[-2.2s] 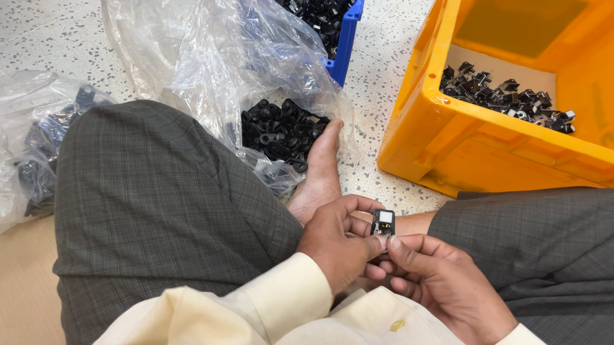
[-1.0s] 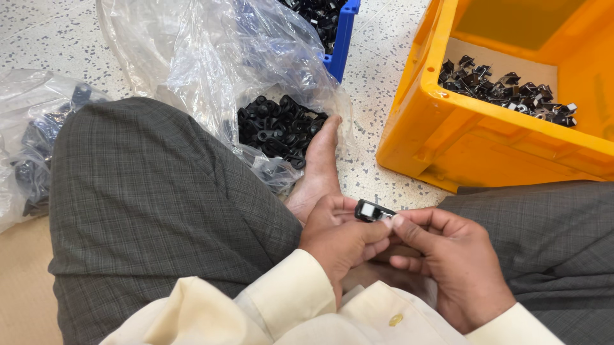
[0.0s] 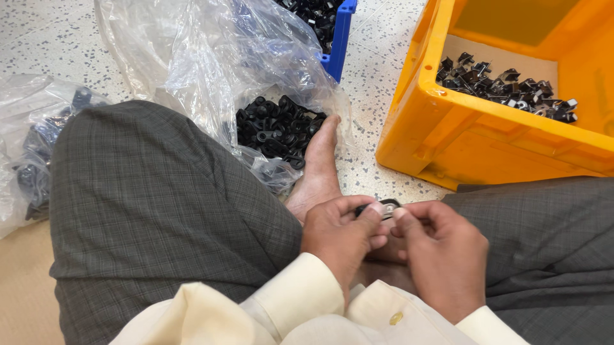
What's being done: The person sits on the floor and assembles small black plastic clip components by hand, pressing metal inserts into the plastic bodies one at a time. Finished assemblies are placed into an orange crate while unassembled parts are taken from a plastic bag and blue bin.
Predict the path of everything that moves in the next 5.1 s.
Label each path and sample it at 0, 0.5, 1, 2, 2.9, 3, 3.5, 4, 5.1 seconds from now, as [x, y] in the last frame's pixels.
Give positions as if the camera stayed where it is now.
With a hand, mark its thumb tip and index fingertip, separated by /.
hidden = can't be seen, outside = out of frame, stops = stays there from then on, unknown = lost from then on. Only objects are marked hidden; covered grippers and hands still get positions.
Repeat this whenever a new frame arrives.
black clip assembly with metal insert: [383, 209] [387, 213] [381, 206] [383, 210] [377, 220] [377, 222] hidden hidden hidden
left hand: [379, 208]/[377, 202] [373, 209]/[381, 218] [374, 208]/[374, 210] [378, 202]/[377, 214] [370, 205]/[375, 220] [371, 206]/[375, 219] [278, 134]/[283, 130] [268, 124]/[270, 117] [336, 181]/[346, 155]
right hand: [402, 216]/[405, 218] [403, 215]/[397, 220] [395, 220]/[388, 229] [404, 213]/[398, 210] [397, 211]/[392, 212] [396, 210]/[391, 212] outside [514, 71]/[512, 68] [516, 118]/[508, 111]

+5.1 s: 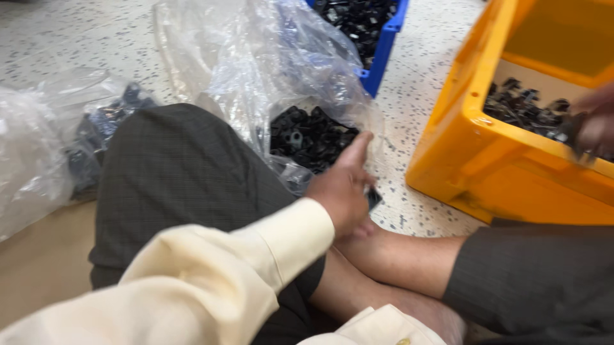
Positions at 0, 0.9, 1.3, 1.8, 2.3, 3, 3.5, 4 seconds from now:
black plastic clip body: [372, 198] [372, 241] [412, 255] [409, 258] [407, 247] [404, 232] [402, 248] [405, 245]
metal insert with white tab: [579, 136] [524, 257] [438, 239] [418, 245] [428, 239] [406, 235] [406, 243] [408, 242]
left hand: [360, 203]/[373, 177] [366, 226]/[366, 192] [401, 237]/[395, 243] [398, 240]/[396, 245] [411, 242]/[411, 235] [405, 248]/[397, 230] [402, 257]/[399, 225] [394, 256]/[402, 225]
right hand: [564, 158]/[554, 148] [512, 262]/[516, 237] [439, 249]/[446, 229] [417, 255]/[428, 238] [428, 245]/[429, 237] [422, 237]/[423, 231] [430, 243]/[416, 253] [428, 243]/[421, 248]

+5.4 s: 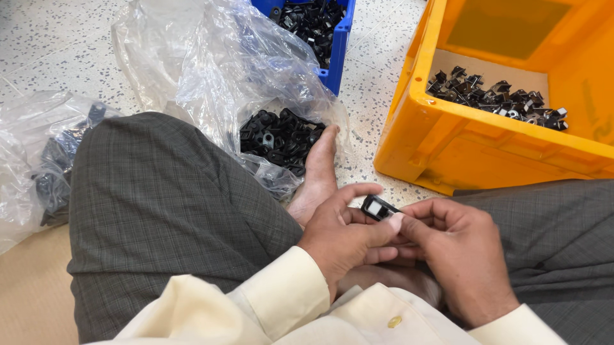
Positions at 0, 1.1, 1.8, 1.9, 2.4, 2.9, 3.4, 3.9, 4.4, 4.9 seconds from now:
black plastic clip body: [381, 210] [388, 206] [370, 206] [379, 202] [382, 211] [409, 217] [412, 220] [410, 229] [395, 211] [387, 209]
metal insert with white tab: [379, 210] hidden [375, 205] [381, 201] [388, 212] [412, 215] [416, 219] [412, 227] [395, 211] [388, 209]
left hand: [391, 220]/[375, 194] [395, 215]/[388, 216] [377, 211]/[370, 212] [376, 207]/[369, 214] [387, 221]/[374, 215] [402, 220]/[393, 227] [411, 228]/[398, 221] [415, 237]/[404, 216] [383, 208]/[376, 206] [379, 204]/[372, 209]
right hand: [404, 219]/[399, 219] [415, 201]/[413, 198] [397, 219]/[394, 224] [409, 209]/[400, 215] [402, 215]/[404, 217] [419, 224]/[408, 234] [445, 224]/[436, 214] [440, 231]/[433, 225] [408, 197]/[413, 202] [405, 198]/[399, 207]

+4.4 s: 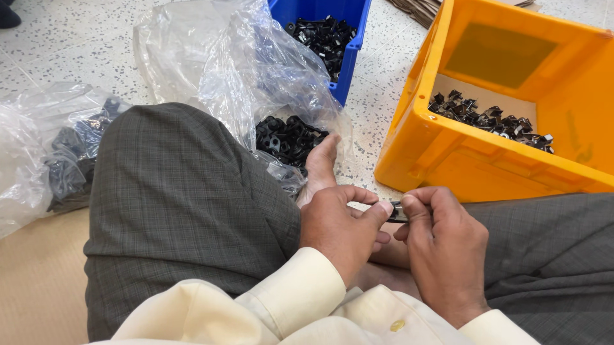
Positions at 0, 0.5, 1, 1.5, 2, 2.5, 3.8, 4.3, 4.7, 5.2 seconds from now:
black plastic clip body: [396, 212] [388, 212] [388, 225] [385, 216] [379, 207] [376, 204] [374, 206] [376, 206] [378, 213] hidden
metal insert with white tab: [396, 212] [389, 212] [389, 223] [387, 214] [382, 209] [377, 204] [377, 205] [378, 204] [378, 210] hidden
left hand: [386, 208]/[379, 207] [381, 206]/[374, 211] [384, 219]/[377, 227] [379, 212]/[371, 220] [372, 209]/[366, 217] [371, 207]/[365, 215] [372, 215]/[361, 216] [375, 210]/[369, 218] [369, 217]/[369, 212] [297, 146]/[295, 140]
right hand: [409, 200]/[413, 205] [405, 202]/[399, 211] [403, 196]/[415, 218] [407, 199]/[395, 216] [393, 209]/[385, 216] [398, 211]/[387, 216] [389, 203]/[389, 210] [404, 208]/[393, 208] [399, 201]/[390, 203] [393, 18]/[395, 22]

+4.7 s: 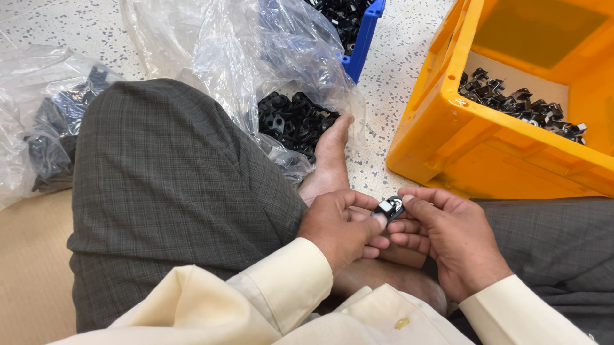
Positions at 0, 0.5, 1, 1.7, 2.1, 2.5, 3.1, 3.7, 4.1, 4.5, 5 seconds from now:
black plastic clip body: hidden hidden hidden hidden [371, 219] [374, 224] [377, 234] [392, 232] [398, 234] [393, 226] [392, 212]
metal insert with white tab: hidden hidden hidden [522, 89] [497, 220] [517, 226] [470, 231] [409, 219] [410, 218] [399, 229] [395, 214]
left hand: [379, 214]/[379, 207] [303, 128]/[301, 121] [287, 118]/[284, 114] [365, 130]/[359, 130] [369, 225]/[367, 202] [374, 232]/[372, 223] [371, 218]/[366, 211] [380, 209]/[376, 210] [388, 213]/[382, 214] [384, 220]/[386, 214] [392, 225]/[396, 202]
right hand: [413, 197]/[403, 198] outside [367, 97]/[303, 106] [512, 50]/[509, 47] [498, 241]/[496, 227] [500, 234]/[520, 209] [466, 242]/[472, 216] [411, 225]/[419, 210] [407, 225]/[417, 213] [395, 234]/[401, 216] [407, 219]/[402, 215]

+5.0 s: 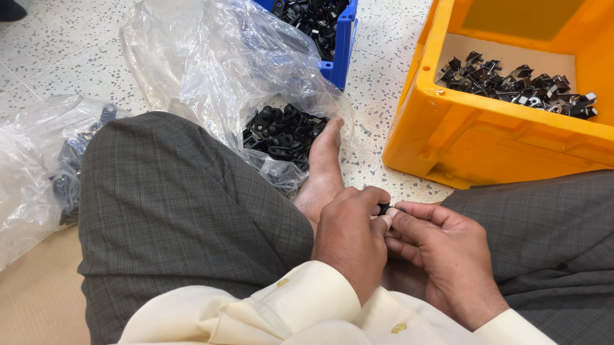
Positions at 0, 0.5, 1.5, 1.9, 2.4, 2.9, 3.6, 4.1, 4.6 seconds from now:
black plastic clip body: [383, 209] [382, 219] [383, 218] [374, 227] [381, 229] [375, 226] stops
metal insert with white tab: [387, 211] [384, 219] [383, 215] [375, 221] [382, 225] [379, 222] [380, 219] [372, 216] [383, 228]
left hand: [381, 223]/[383, 199] [378, 232]/[372, 218] [383, 237]/[376, 209] [371, 233]/[366, 218] [373, 237]/[369, 225] [373, 239]/[367, 226] [378, 232]/[380, 207] [377, 233]/[371, 206] [380, 210]/[379, 212]
right hand: [400, 215]/[397, 211] [400, 216]/[398, 213] [401, 222]/[394, 232] [400, 219]/[390, 227] [401, 224]/[400, 236] [388, 235]/[388, 239] [391, 235]/[392, 234] [393, 236]/[390, 237] [407, 221]/[400, 229]

